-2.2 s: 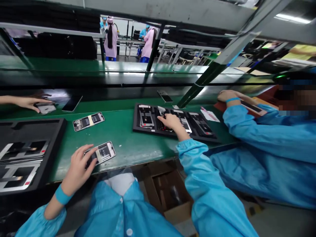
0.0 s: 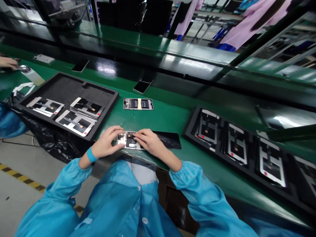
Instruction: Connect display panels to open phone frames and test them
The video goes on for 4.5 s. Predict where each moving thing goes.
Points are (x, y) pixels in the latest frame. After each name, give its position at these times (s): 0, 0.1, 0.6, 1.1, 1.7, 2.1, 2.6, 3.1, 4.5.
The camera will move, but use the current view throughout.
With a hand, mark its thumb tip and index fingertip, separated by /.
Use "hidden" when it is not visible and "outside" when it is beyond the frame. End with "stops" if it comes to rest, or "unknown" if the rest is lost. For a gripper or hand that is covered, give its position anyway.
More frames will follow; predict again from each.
open phone frame with yellow tape: (132, 140) (131, 140) (131, 141) (133, 140) (132, 140) (133, 141) (134, 140) (140, 141) (136, 140)
left hand: (125, 143)/(126, 133) (124, 148)/(125, 135) (123, 149)/(126, 136) (123, 148)/(127, 138) (123, 147)/(127, 138) (123, 147)/(126, 137) (124, 148)/(127, 132) (129, 148)/(136, 135) (128, 150)/(132, 130)
right hand: (136, 139)/(132, 135) (135, 140)/(131, 136) (133, 140)/(129, 137) (133, 140)/(129, 137) (133, 142)/(130, 138) (154, 146)/(152, 129) (159, 151)/(157, 132) (158, 151)/(156, 132) (165, 152)/(165, 128)

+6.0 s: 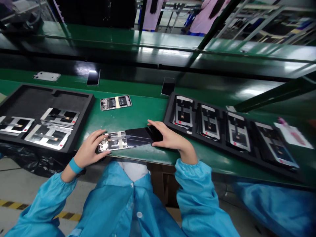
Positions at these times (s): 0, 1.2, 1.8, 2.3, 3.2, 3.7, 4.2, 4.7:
black display panel: (143, 136) (145, 136) (144, 137) (142, 144) (137, 134) stops
right hand: (151, 144)/(147, 120) (151, 143)/(145, 123) (150, 142)/(145, 125) (146, 161)/(145, 130) (152, 148)/(151, 132) (137, 151)/(135, 130) (160, 150)/(158, 138) (150, 149)/(156, 120)

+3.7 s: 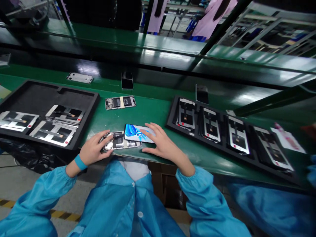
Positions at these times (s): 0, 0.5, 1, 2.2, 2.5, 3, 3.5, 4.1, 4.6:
open phone frame with yellow tape: (121, 141) (121, 141) (123, 140) (123, 141) (116, 143) (103, 154) (103, 154) (103, 154) (124, 142)
black display panel: (140, 134) (141, 134) (141, 134) (140, 135) (142, 137) (119, 130) (67, 114) (63, 116) (63, 116)
left hand: (110, 148)/(113, 135) (110, 148)/(113, 135) (110, 148)/(112, 133) (116, 145)/(117, 137) (114, 135)/(112, 139) (97, 118)/(97, 107) (58, 109)/(54, 110) (54, 124)/(42, 111) (118, 144)/(117, 128)
right hand: (141, 150)/(139, 130) (163, 150)/(161, 139) (153, 149)/(161, 121) (146, 144)/(145, 118) (146, 144)/(146, 120) (125, 125)/(112, 136) (141, 130)/(138, 127) (182, 119)/(181, 116) (203, 122)/(211, 119)

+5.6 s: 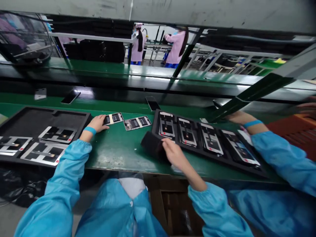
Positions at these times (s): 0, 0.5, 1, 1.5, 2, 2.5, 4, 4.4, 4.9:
open phone frame with yellow tape: (112, 119) (106, 148) (121, 156) (119, 160) (125, 157) (121, 155) (122, 157) (127, 155) (129, 155)
black display panel: (156, 146) (154, 143) (116, 136) (115, 136) (135, 148) (142, 150) (142, 150) (145, 150) (148, 151)
left hand: (108, 127)/(106, 115) (101, 155)/(100, 139) (123, 152)/(124, 147) (118, 149)/(119, 147) (119, 149)/(120, 149) (116, 157)/(116, 148) (115, 169)/(119, 153) (122, 166)/(125, 147) (124, 163)/(129, 144)
right hand: (158, 144)/(156, 146) (144, 138)/(146, 143) (123, 133)/(121, 136) (115, 156)/(121, 131) (140, 160)/(138, 141) (121, 152)/(118, 149) (123, 156)/(121, 150) (148, 160)/(145, 139) (151, 161)/(151, 138)

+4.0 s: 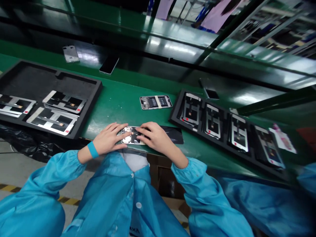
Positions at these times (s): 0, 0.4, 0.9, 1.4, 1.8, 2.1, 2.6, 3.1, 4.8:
open phone frame with yellow tape: (135, 136) (142, 135) (144, 135) (143, 135) (143, 136) (142, 135) (143, 136) (138, 132) (140, 134)
left hand: (127, 146)/(132, 132) (135, 144)/(141, 126) (137, 142)/(146, 124) (137, 142)/(146, 126) (137, 142)/(146, 127) (137, 142)/(145, 127) (137, 142)/(147, 127) (159, 155)/(165, 136) (153, 144)/(161, 129)
right hand: (139, 136)/(135, 129) (163, 143)/(165, 120) (166, 144)/(172, 121) (166, 149)/(168, 125) (210, 145)/(201, 138) (182, 152)/(178, 138) (212, 154)/(206, 145) (180, 152)/(196, 134) (163, 149)/(183, 130)

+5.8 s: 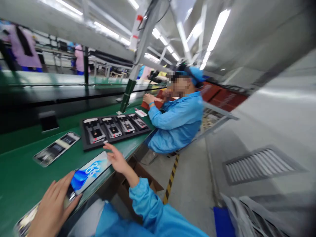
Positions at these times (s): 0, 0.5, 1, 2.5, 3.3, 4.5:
open phone frame with yellow tape: (42, 212) (48, 206) (59, 197) stops
left hand: (79, 191)/(77, 172) (81, 189)/(77, 170) (70, 198)/(64, 176) (57, 213)/(54, 187) (57, 213)/(53, 189) (53, 216)/(54, 188)
right hand: (107, 157)/(105, 144) (104, 160)/(104, 145) (110, 151)/(107, 145) (121, 160)/(120, 149) (106, 175)/(104, 162) (86, 186)/(84, 165)

